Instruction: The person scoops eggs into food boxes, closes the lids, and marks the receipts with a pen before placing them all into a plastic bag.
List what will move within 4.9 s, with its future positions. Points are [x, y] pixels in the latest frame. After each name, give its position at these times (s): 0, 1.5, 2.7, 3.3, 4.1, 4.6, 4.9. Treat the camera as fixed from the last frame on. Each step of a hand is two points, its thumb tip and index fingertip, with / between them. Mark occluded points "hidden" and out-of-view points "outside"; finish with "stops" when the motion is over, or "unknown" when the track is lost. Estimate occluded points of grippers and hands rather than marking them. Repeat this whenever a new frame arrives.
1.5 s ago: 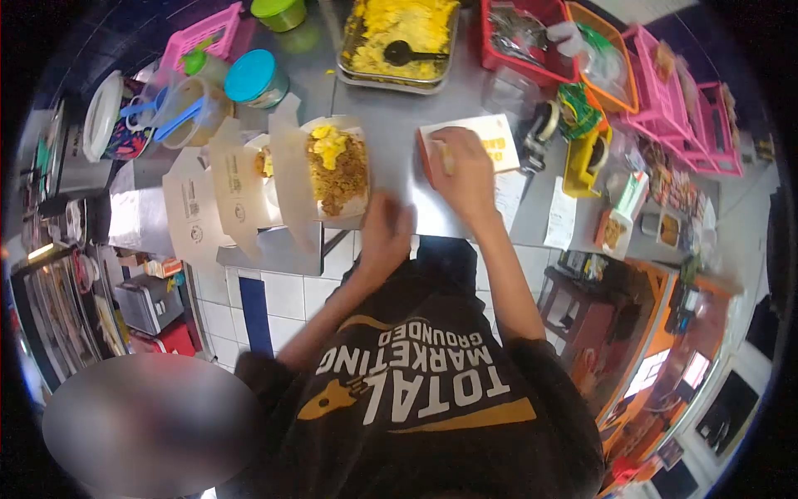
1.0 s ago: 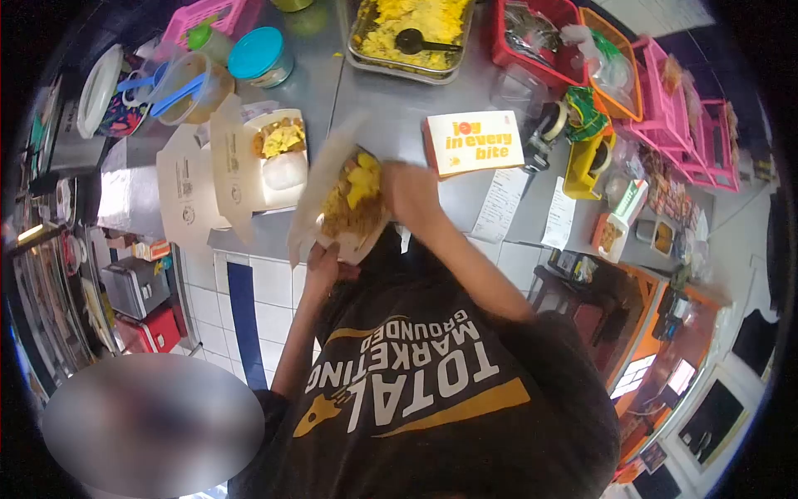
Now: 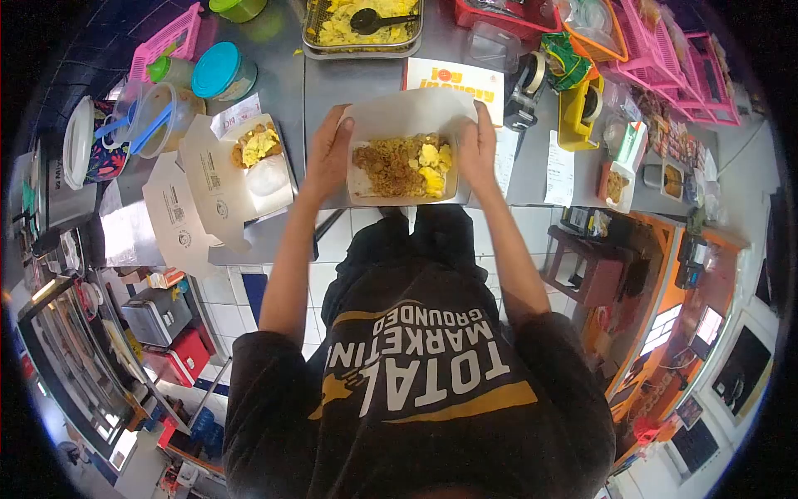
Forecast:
printed meal box with fried rice and egg: [401, 162] [403, 170] [410, 173] [410, 173] [423, 161] [430, 159] [431, 159]
left hand: [352, 119]/[357, 112] [358, 171]/[352, 145] [353, 161]/[352, 163] [377, 190]/[382, 144] [394, 195]/[420, 162] [410, 194]/[431, 163] [411, 193]/[432, 163]
right hand: [464, 121]/[461, 105] [459, 168]/[463, 145] [462, 150]/[454, 156] [456, 173]/[455, 158] [469, 185]/[477, 164] [486, 178]/[490, 158] [527, 102]/[522, 107]

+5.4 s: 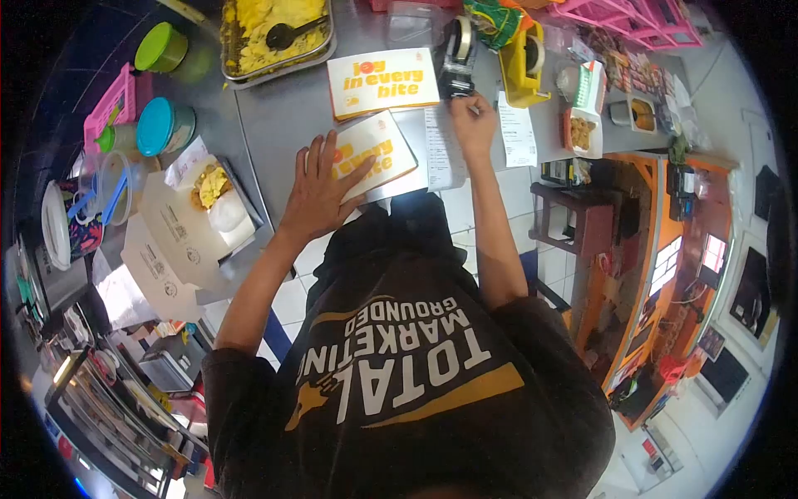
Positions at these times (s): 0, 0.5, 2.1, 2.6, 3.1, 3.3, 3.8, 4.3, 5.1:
clear plastic bag: hidden hidden [685, 99] [683, 98] [726, 125] [748, 144] [743, 278] [668, 338] [573, 287]
left hand: [360, 194]/[372, 157] [373, 197]/[378, 162] [587, 119]/[581, 92] [574, 142]/[569, 120] unknown
right hand: [455, 98]/[457, 102] [388, 196]/[386, 199] [688, 108]/[686, 107] [676, 97]/[676, 98] unknown

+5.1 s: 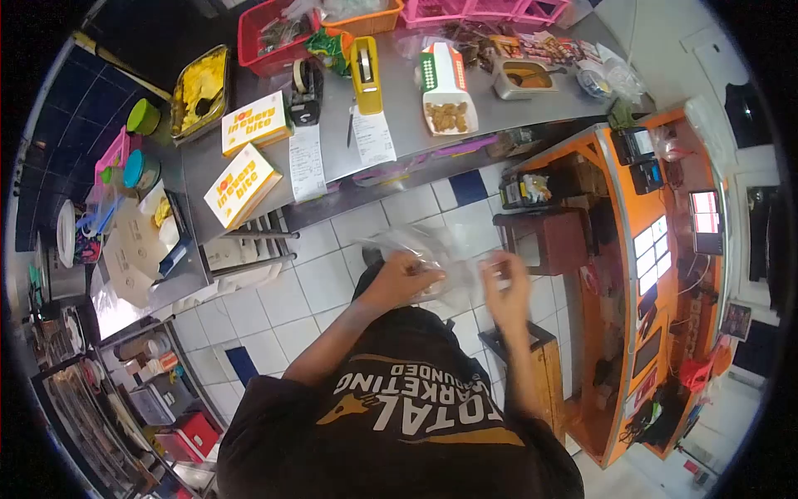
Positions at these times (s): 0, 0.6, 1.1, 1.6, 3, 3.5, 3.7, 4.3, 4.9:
printed meal box with fried rice and egg: [242, 186] [242, 186] [242, 186] [242, 186] [242, 186] [242, 186] [239, 185] [227, 285] [240, 256]
clear plastic bag: [430, 259] [389, 279] [412, 279] [423, 232] [399, 227] [392, 303] [358, 300] [301, 260] [255, 272]
left hand: [436, 279]/[435, 278] [416, 280]/[412, 281] [373, 269]/[365, 268] [379, 219]/[377, 214] [347, 225]/[348, 216] [334, 309]/[340, 293] [278, 226]/[262, 188] [228, 308]/[236, 239] [224, 238]/[238, 230]
right hand: [490, 264]/[497, 257] [436, 272]/[432, 282] [455, 275]/[459, 280] [468, 229]/[480, 210] [469, 224]/[473, 223] [443, 325]/[441, 319] [415, 299]/[411, 294] [316, 249]/[328, 249] [281, 349]/[278, 341]

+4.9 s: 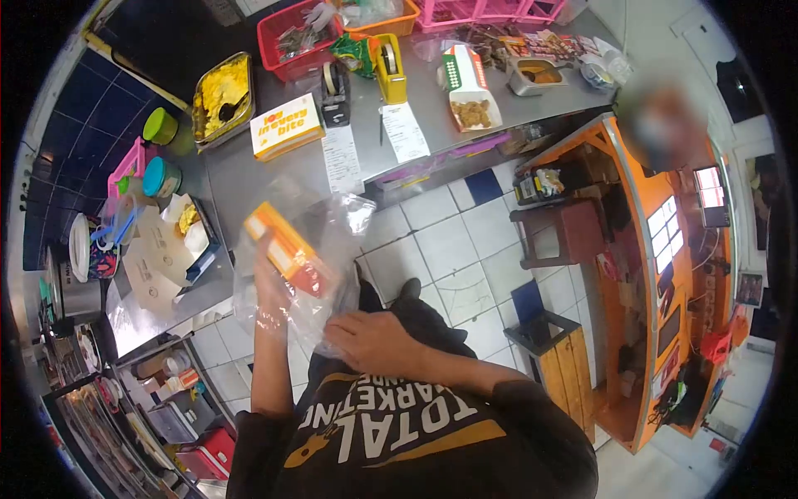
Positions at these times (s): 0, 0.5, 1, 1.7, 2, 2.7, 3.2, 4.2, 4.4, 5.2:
printed meal box with fried rice and egg: [289, 249] [266, 188] [264, 156] [264, 82] [264, 82] hidden hidden hidden hidden hidden
closed 'joy in every bite' meal box: [286, 126] [286, 126] [286, 126] [287, 128] [289, 128] [278, 131] [284, 134] [280, 157] [261, 172] [283, 177]
clear plastic bag: [309, 262] [253, 231] [252, 199] [242, 174] [262, 177] [272, 193] [290, 187] [288, 190] [263, 182] [265, 191]
left hand: [270, 232]/[281, 225] [287, 208]/[252, 178] unknown
right hand: [343, 339]/[339, 331] [223, 245]/[230, 197] [248, 154]/[251, 151] [247, 132]/[260, 129] [266, 135]/[276, 142] [316, 118]/[307, 128] [320, 107]/[314, 118] [306, 110]/[301, 121] [297, 109]/[296, 123] [281, 118]/[282, 127]

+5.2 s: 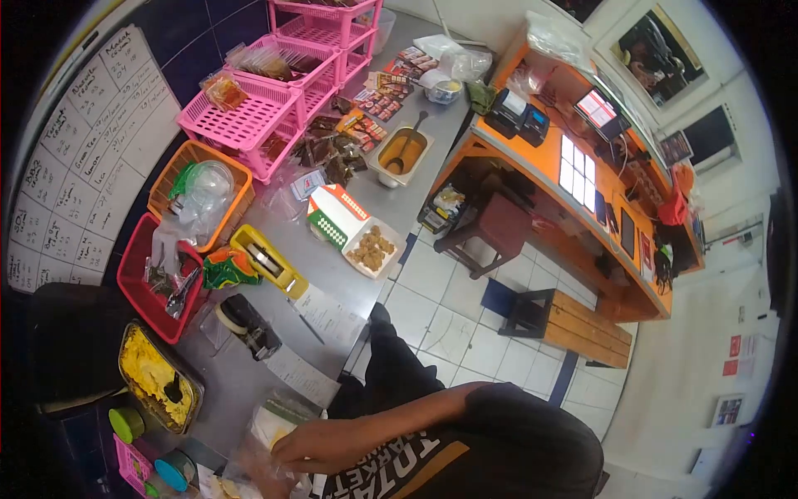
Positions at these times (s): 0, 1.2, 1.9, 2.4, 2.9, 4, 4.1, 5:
closed 'joy in every bite' meal box: [279, 428] [272, 434] [272, 434] [270, 458] [258, 459] stops
clear plastic bag: [274, 443] [280, 445] [273, 464] [252, 481] [250, 493] stops
small snack box of fried bites: [355, 232] [355, 232] [355, 232] [355, 232] [355, 232] [377, 223] [384, 228] [381, 240]
left hand: [263, 452]/[254, 441] [242, 420]/[217, 412] outside outside outside [373, 253]/[352, 243] [382, 261]/[369, 246] [398, 264]/[383, 246]
right hand: [293, 471]/[295, 467] [471, 215]/[461, 214] [278, 479]/[260, 471] outside [317, 368]/[312, 364] [381, 212]/[380, 216] [388, 214]/[385, 217] [408, 260]/[401, 253]

